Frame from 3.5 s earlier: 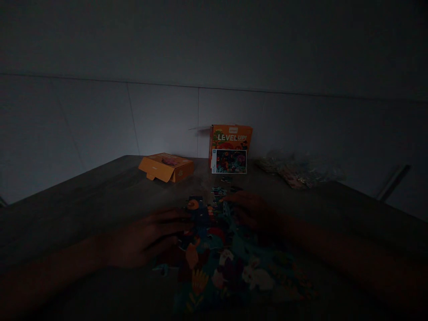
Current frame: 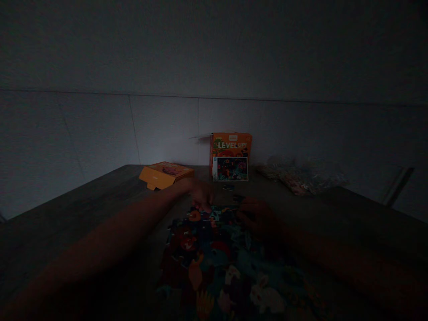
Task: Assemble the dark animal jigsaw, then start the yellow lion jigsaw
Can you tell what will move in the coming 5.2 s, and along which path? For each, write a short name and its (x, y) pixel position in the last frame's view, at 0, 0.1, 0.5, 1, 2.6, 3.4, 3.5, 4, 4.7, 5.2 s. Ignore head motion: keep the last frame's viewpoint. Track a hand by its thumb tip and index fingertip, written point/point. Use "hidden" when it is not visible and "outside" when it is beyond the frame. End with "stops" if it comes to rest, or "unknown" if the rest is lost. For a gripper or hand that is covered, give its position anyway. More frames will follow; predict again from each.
teal leaf-pattern jigsaw piece: (217, 210) (216, 211) (216, 209) (217, 203) (227, 210) (227, 210) (227, 210) (227, 210) (227, 210) hidden
blue jigsaw piece: (229, 187) (229, 187) (229, 187) (229, 187) hidden (208, 195) (210, 197) (215, 201) (211, 205) (211, 204)
left hand: (210, 216)/(203, 210) (211, 218)/(203, 210) (214, 213)/(203, 208) (213, 203)/(204, 201) unknown
right hand: (238, 212)/(243, 221) (238, 212)/(243, 221) (238, 212)/(243, 221) (238, 211)/(243, 221) (243, 202)/(241, 200) (244, 203)/(241, 200) (244, 203)/(241, 201) (245, 202)/(241, 201) (245, 202)/(242, 200) (229, 246)/(219, 240)

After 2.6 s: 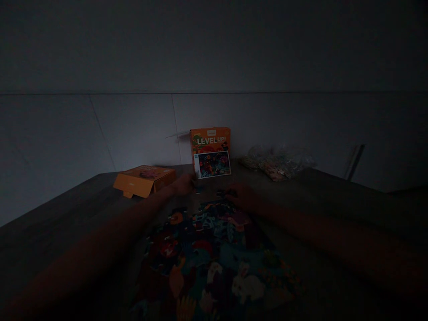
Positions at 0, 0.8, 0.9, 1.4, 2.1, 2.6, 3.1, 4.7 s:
blue jigsaw piece: hidden (190, 195) (192, 197) (196, 201) (193, 205) (192, 204) (193, 205) (193, 211)
right hand: (227, 197)/(225, 195) (228, 197)/(225, 195) (228, 197)/(225, 195) (228, 196)/(225, 195) (228, 197)/(225, 195) (210, 245)/(200, 240) (211, 235)/(200, 231) (214, 226)/(212, 227)

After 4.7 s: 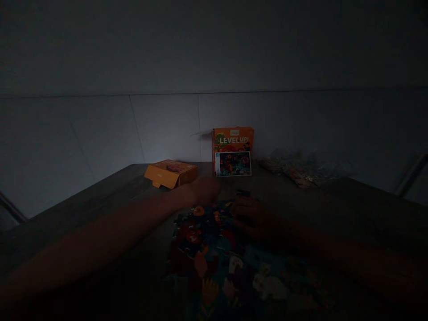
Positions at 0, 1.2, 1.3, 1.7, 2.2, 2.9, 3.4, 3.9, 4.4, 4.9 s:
teal leaf-pattern jigsaw piece: (231, 204) (231, 204) (231, 204) (231, 204) (231, 204) (231, 204) (252, 192) (236, 204) (233, 202) (209, 260)
left hand: (217, 204)/(215, 198) (196, 242)/(210, 234) (195, 246)/(213, 235) (194, 240)/(209, 230) (186, 226)/(196, 222) (188, 278)/(218, 256) (181, 276)/(212, 265) (186, 236)/(204, 238) (185, 224)/(195, 223) (203, 273)/(214, 258)
right hand: (236, 221)/(234, 222) (238, 257)/(223, 242) (236, 256)/(227, 242) (238, 227)/(234, 224) (253, 186)/(253, 191) (246, 231)/(246, 217) (253, 181)/(253, 185) (243, 222)/(237, 209) (234, 208)/(237, 202) (220, 250)/(203, 235)

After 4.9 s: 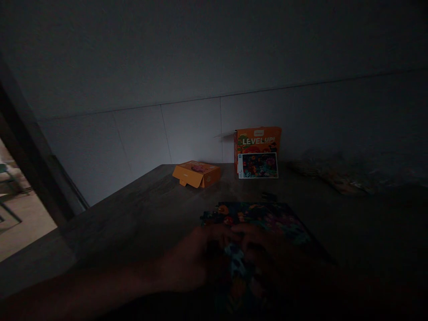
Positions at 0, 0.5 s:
teal leaf-pattern jigsaw piece: (235, 259) (203, 273)
left hand: (232, 267)/(242, 255) (188, 284)/(208, 278)
right hand: (247, 249)/(230, 233) (254, 247)/(240, 249)

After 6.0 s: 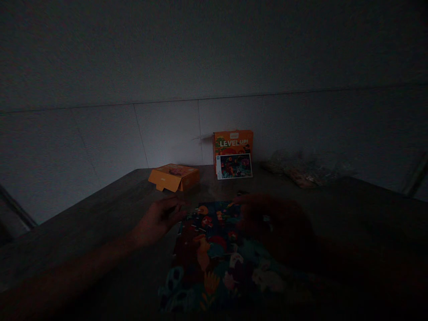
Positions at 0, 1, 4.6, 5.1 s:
left hand: (185, 210)/(189, 209) (203, 209)/(207, 207) (194, 203)/(193, 205) (198, 209)/(201, 214)

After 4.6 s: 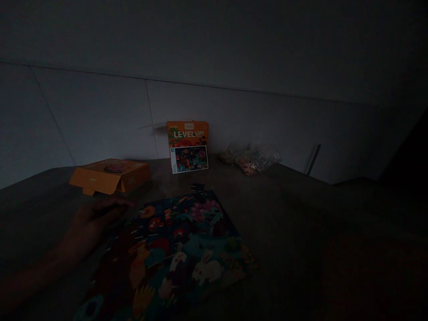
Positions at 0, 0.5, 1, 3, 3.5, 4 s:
left hand: (129, 208)/(131, 209) (133, 214)/(141, 219) (136, 226)/(148, 229) (125, 207)/(108, 215) (118, 232)/(108, 221) unknown

